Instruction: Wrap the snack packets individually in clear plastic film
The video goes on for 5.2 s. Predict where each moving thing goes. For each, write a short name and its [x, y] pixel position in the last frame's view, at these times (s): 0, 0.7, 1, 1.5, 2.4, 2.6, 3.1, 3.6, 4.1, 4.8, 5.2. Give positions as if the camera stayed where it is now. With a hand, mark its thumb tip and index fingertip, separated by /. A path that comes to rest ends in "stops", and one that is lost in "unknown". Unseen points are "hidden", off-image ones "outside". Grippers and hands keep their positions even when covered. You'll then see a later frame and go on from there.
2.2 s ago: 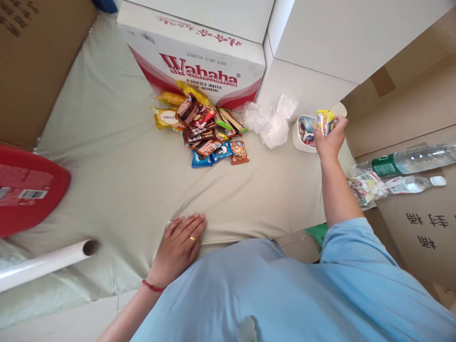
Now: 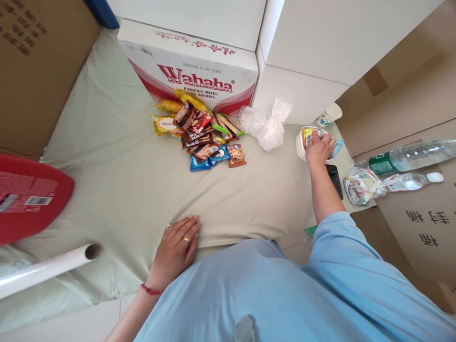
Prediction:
film-wrapped blue snack packet: [338, 146] [335, 145] [328, 141] [328, 143] [333, 147] stops
clear plastic film sheet: hidden hidden hidden hidden [202, 228] [198, 217] [201, 218] [204, 221] [214, 219] [223, 210] [235, 209]
left hand: [195, 235]/[204, 222] [195, 236]/[204, 223] [195, 235]/[204, 224] [193, 239]/[201, 224] [195, 229]/[193, 233] [186, 222]/[186, 222] [203, 219]/[204, 224] [198, 213]/[198, 219] [194, 214]/[195, 219] [219, 212]/[214, 210] [208, 207]/[203, 212]
right hand: [310, 138]/[312, 133] [328, 148]/[337, 146] [330, 143]/[333, 138] [330, 139]/[333, 145] [207, 227]/[210, 226] [218, 221]/[224, 220] [215, 226]/[213, 228] [213, 233]/[214, 234] [231, 196]/[234, 198] [234, 196]/[240, 197] [246, 191]/[252, 191]

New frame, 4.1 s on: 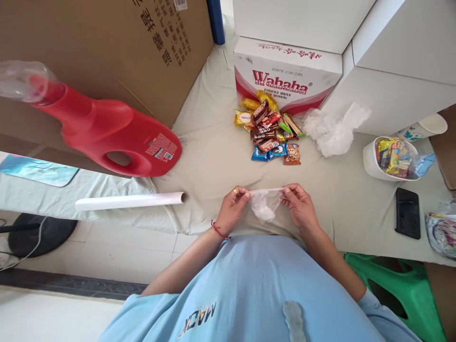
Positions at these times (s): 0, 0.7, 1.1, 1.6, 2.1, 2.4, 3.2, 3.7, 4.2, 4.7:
clear plastic film sheet: [265, 203] [274, 198] [284, 201] [281, 190] [277, 192] [276, 186] [273, 192] [265, 184] [275, 193] [261, 183]
left hand: [253, 193]/[249, 198] [271, 198]/[264, 196] [264, 191]/[256, 194] [279, 206]/[272, 212] [266, 205]/[262, 209] [256, 197]/[253, 194] [242, 187]/[240, 188] [220, 195]/[220, 195] [239, 197]/[247, 194] [243, 193]/[242, 183]
right hand: [285, 188]/[285, 191] [289, 188]/[291, 192] [300, 187]/[303, 190] [301, 185]/[300, 188] [290, 200]/[288, 202] [295, 196]/[289, 196] [302, 196]/[298, 195] [309, 193]/[305, 192] [323, 187]/[318, 183] [274, 195]/[266, 198]

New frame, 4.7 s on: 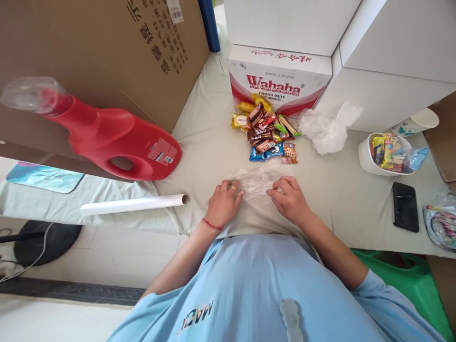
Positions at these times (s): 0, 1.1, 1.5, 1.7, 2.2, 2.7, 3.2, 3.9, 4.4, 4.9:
clear plastic film sheet: [259, 182] [268, 197] [269, 198] [274, 198] [279, 197] [278, 193] [276, 192] [271, 196] stops
yellow snack packet: [262, 103] [262, 103] [262, 103] [262, 103] [262, 103] [262, 103] [262, 103] [260, 100] [275, 163] [264, 189]
left hand: [242, 193]/[240, 183] [239, 183]/[238, 188] [238, 194]/[240, 188] [245, 197]/[255, 183] [255, 200]/[258, 184] [252, 195]/[248, 177] stops
right hand: [272, 193]/[264, 197] [294, 185]/[294, 182] [295, 185]/[294, 185] [299, 188]/[300, 189] [290, 176]/[295, 173] [283, 218]/[276, 209] [309, 190]/[303, 191] [264, 106]/[266, 103] [282, 168]/[284, 165] [270, 198]/[260, 187]

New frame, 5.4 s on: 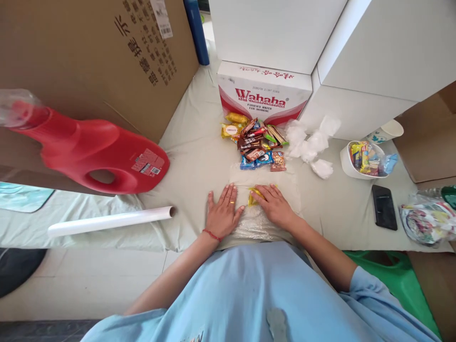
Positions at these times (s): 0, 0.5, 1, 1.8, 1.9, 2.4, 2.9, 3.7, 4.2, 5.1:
clear plastic film sheet: [262, 204] [262, 204] [262, 207] [263, 194] [264, 194] [266, 194] [268, 198] [269, 198] [277, 198] [254, 197]
yellow snack packet: [256, 197] [261, 201] [265, 198] [265, 198] [265, 198] [265, 198] [266, 198] [258, 196] [270, 198] [254, 196]
left hand: [242, 205]/[238, 187] [235, 210]/[242, 194] [221, 224]/[239, 206] [234, 189]/[232, 195] [233, 188]/[229, 186] [243, 204]/[251, 199] [254, 194]/[258, 188] [240, 191]/[239, 190] [269, 207]/[271, 198] [264, 217]/[269, 204]
right hand: [263, 202]/[250, 193] [267, 215]/[260, 201] [286, 224]/[281, 225] [284, 186]/[285, 190] [286, 181]/[285, 180] [256, 174]/[256, 176] [255, 173]/[256, 172] [260, 213]/[251, 200] [274, 221]/[265, 218] [260, 186]/[258, 186]

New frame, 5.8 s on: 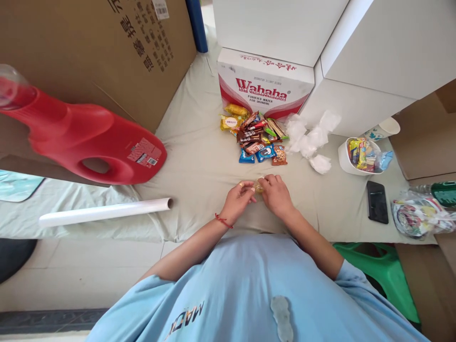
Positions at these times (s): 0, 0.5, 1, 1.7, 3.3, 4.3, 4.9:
clear plastic film sheet: [257, 187] [270, 194] [317, 170] [368, 144] [392, 129] stops
yellow snack packet: [257, 187] [268, 195] [313, 172] [368, 144] [392, 129] stops
white plastic tub: [359, 158] [359, 158] [359, 158] [359, 158] [379, 137] stops
clear plastic film sheet: [320, 164] [320, 164] [320, 164] [320, 164] [320, 164] [260, 193] [256, 194]
small folded plastic film piece: hidden hidden hidden hidden hidden [293, 182] [297, 162]
left hand: [255, 188]/[254, 185] [268, 195]/[267, 193] [213, 207]/[214, 205] [213, 217]/[216, 212] [213, 218]/[218, 211] [261, 192]/[256, 197] [251, 186]/[254, 194]
right hand: [263, 190]/[258, 182] [271, 192]/[268, 184] unknown

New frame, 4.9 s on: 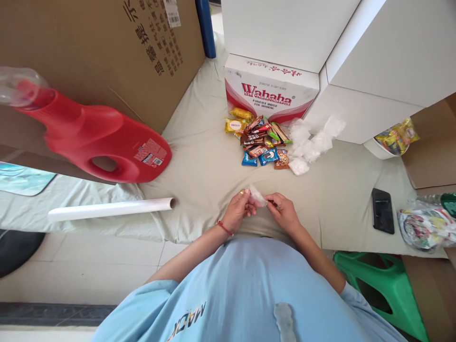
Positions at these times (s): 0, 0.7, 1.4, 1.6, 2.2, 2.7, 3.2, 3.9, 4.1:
clear plastic film sheet: [256, 197] [263, 194] [270, 204] [267, 205] [260, 193] [263, 193] [254, 201] [261, 202] [260, 202]
left hand: [251, 189]/[255, 198] [259, 197]/[253, 200] [258, 212]/[256, 184] [262, 202]/[257, 203] [245, 190]/[247, 197] [236, 183]/[229, 185] [239, 189]/[233, 185] [239, 188]/[223, 178] [251, 202]/[252, 198]
right hand: [265, 202]/[260, 202] [268, 203]/[268, 203] [286, 213]/[288, 212] [289, 212]/[289, 210] [255, 215]/[258, 208] [288, 203]/[290, 204] [300, 209]/[302, 200] [278, 193]/[281, 199] [282, 194]/[285, 199]

